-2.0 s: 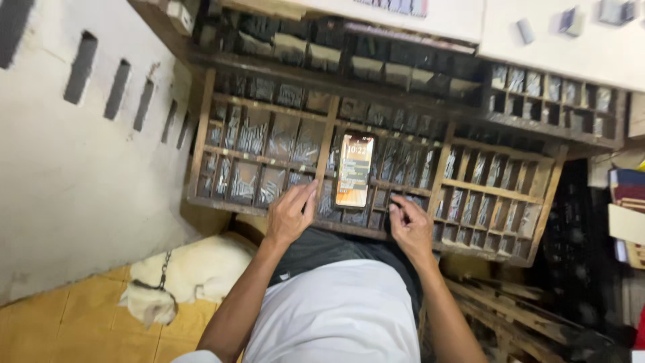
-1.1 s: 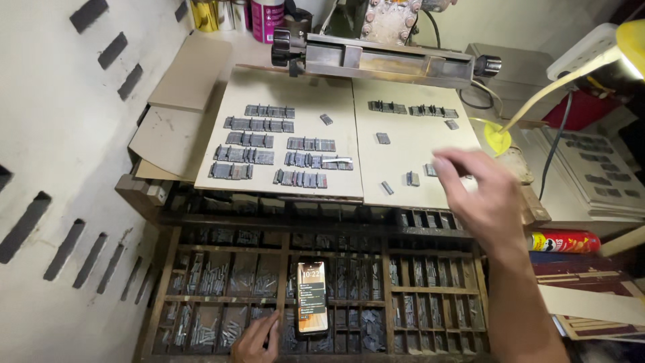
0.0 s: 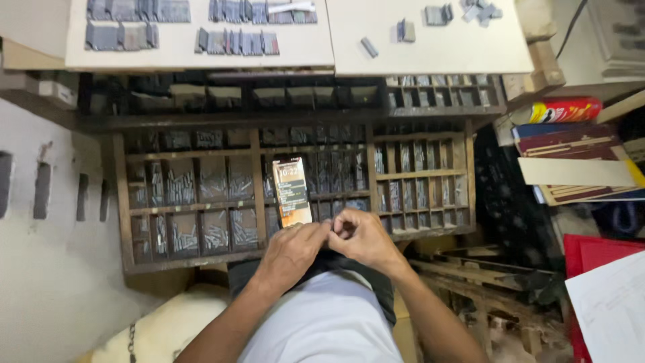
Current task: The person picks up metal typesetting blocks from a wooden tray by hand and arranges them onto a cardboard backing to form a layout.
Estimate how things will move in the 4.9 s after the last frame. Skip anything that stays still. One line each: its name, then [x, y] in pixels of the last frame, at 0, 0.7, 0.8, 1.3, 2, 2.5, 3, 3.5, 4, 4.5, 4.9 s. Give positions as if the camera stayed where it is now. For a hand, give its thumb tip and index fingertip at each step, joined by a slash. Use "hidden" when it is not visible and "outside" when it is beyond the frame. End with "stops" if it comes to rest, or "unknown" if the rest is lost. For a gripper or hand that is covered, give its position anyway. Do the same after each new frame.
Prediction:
small bunch of metal type pieces: [330, 228] [328, 240] [323, 242] [289, 238] [266, 225] [300, 232] [304, 233] [306, 237] [316, 243] [318, 238] [304, 239]
left hand: [323, 235]/[331, 228] [326, 241]/[332, 228] [325, 241]/[333, 233] [285, 244]/[287, 234] [268, 226]/[270, 217] [297, 232]/[302, 223] [301, 234]/[304, 224] [305, 239]/[309, 227] [314, 245]/[318, 236] [317, 241]/[320, 232] [308, 243]/[309, 237]
right hand: [326, 237]/[337, 230] [328, 247]/[326, 233] [328, 244]/[324, 237] [308, 244]/[300, 240] [300, 213]/[295, 200] [302, 236]/[302, 226] [306, 236]/[307, 228] [311, 238]/[312, 232] [321, 245]/[322, 239] [323, 241]/[324, 236] [382, 195]/[381, 197]

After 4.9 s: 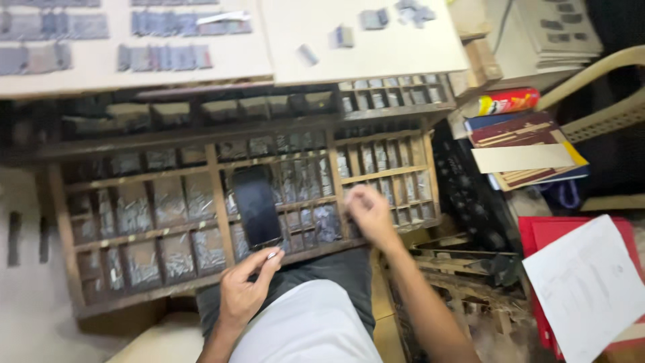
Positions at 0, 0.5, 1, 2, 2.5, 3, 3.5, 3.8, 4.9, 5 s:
small bunch of metal type pieces: [273, 254] [274, 250] [287, 248] [285, 241] [293, 244] [307, 240] [310, 245] [310, 245] [298, 241] [300, 247]
left hand: [278, 258]/[278, 252] [279, 255]/[279, 247] [290, 253]/[292, 244] [283, 242]/[288, 232] [290, 246]/[293, 235] [299, 245]/[304, 236] [306, 246]/[313, 242] [307, 246]/[312, 243] [300, 244]/[302, 240] [301, 248]/[305, 245]
right hand: [349, 200]/[347, 202] [398, 138]/[399, 134] [375, 198]/[387, 185] [316, 181]/[316, 175] [294, 250]/[295, 239] [313, 240]/[313, 237] [314, 246]/[313, 242] [315, 246]/[315, 242] [403, 161]/[404, 160] [403, 164]/[405, 163]

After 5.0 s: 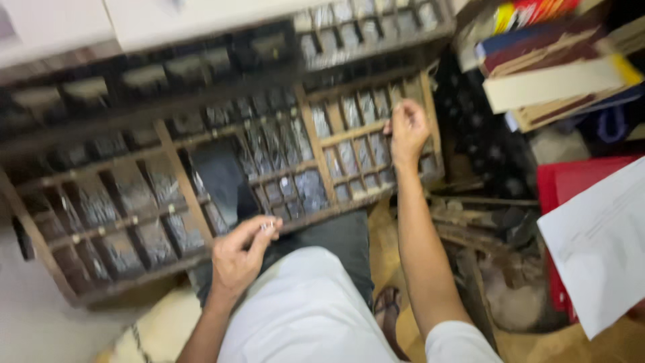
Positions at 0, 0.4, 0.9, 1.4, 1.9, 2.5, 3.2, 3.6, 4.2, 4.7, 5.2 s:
small bunch of metal type pieces: [269, 226] [267, 229] [260, 228] [250, 241] [273, 253] [270, 267] [274, 255] [255, 243] [251, 245] [259, 236] [263, 230]
left hand: [270, 228]/[276, 223] [270, 231]/[275, 224] [262, 232]/[268, 226] [251, 242]/[257, 236] [270, 254]/[275, 246] [272, 266]/[275, 259] [273, 257]/[281, 250] [255, 243]/[262, 237] [252, 245]/[255, 238] [262, 243]/[265, 234] [264, 238]/[268, 227]
right hand: [399, 107]/[401, 105] [399, 82]/[401, 80] [383, 66]/[381, 68] [373, 98]/[373, 98] [278, 215]/[274, 210] [271, 226]/[273, 212] [321, 192]/[317, 190] [375, 105]/[377, 97] [272, 243]/[271, 234] [347, 169]/[342, 168] [391, 108]/[390, 105]

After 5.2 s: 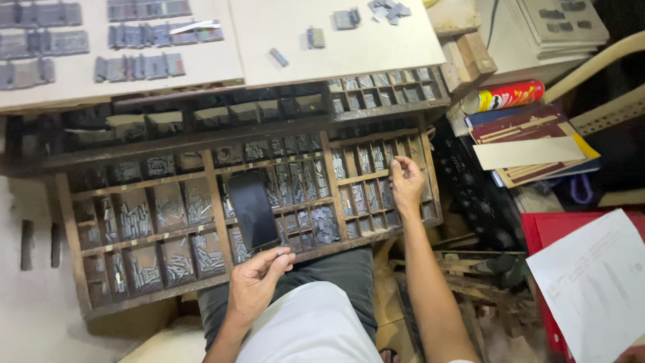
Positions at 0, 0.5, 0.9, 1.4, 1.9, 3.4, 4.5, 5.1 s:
left hand: [285, 259]/[289, 250] [293, 259]/[297, 247] [293, 253]/[297, 242] [286, 257]/[289, 244] [280, 258]/[284, 249] [281, 264]/[282, 260] [90, 266]/[85, 265] [89, 284]/[83, 283]
right hand: [395, 162]/[394, 160] [382, 134]/[379, 135] [331, 221]/[329, 214] [287, 258]/[284, 248] [332, 230]/[333, 226] [322, 135]/[329, 126] [428, 195]/[438, 186] [430, 194]/[430, 195]

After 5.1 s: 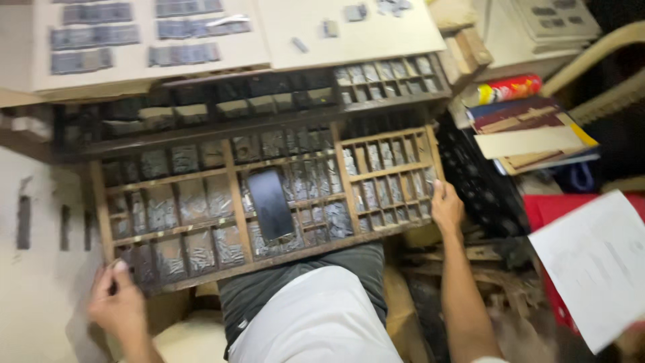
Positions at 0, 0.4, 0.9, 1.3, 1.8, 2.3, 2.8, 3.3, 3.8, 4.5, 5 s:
small bunch of metal type pieces: hidden hidden [293, 225] [297, 230] [310, 231] [307, 229] [305, 233] hidden hidden hidden hidden
left hand: [119, 265]/[112, 265] [270, 220]/[268, 212] [294, 226]/[296, 216] [297, 232]/[301, 222] [308, 235]/[312, 224] [306, 231]/[308, 220] [304, 235]/[308, 222] [308, 240]/[307, 222] [311, 237]/[310, 221] [306, 236]/[306, 219] [261, 228]/[253, 220]
right hand: [438, 182]/[438, 184] [439, 186]/[446, 180] [320, 226]/[320, 217] [298, 232]/[296, 225] [369, 187]/[367, 185] [342, 196]/[340, 189] [303, 239]/[304, 226] [391, 200]/[389, 195] [434, 155]/[434, 148] [417, 148]/[420, 140] [403, 162]/[401, 155]

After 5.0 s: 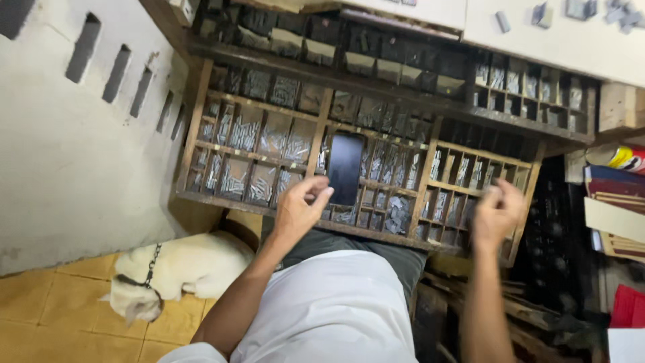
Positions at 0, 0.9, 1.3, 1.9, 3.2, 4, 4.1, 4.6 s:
left hand: [332, 191]/[328, 181] [343, 206]/[338, 152] [338, 202]/[330, 154] [306, 182]/[308, 173] [305, 181]/[308, 174] [306, 184]/[309, 173] [307, 181]/[311, 174] [301, 185]/[305, 178]
right hand: [496, 188]/[497, 180] [366, 186]/[363, 166] [373, 184]/[368, 171] [365, 195]/[363, 187] [411, 200]/[418, 191] [417, 201]/[421, 191] [417, 198]/[421, 189] [490, 156]/[494, 144]

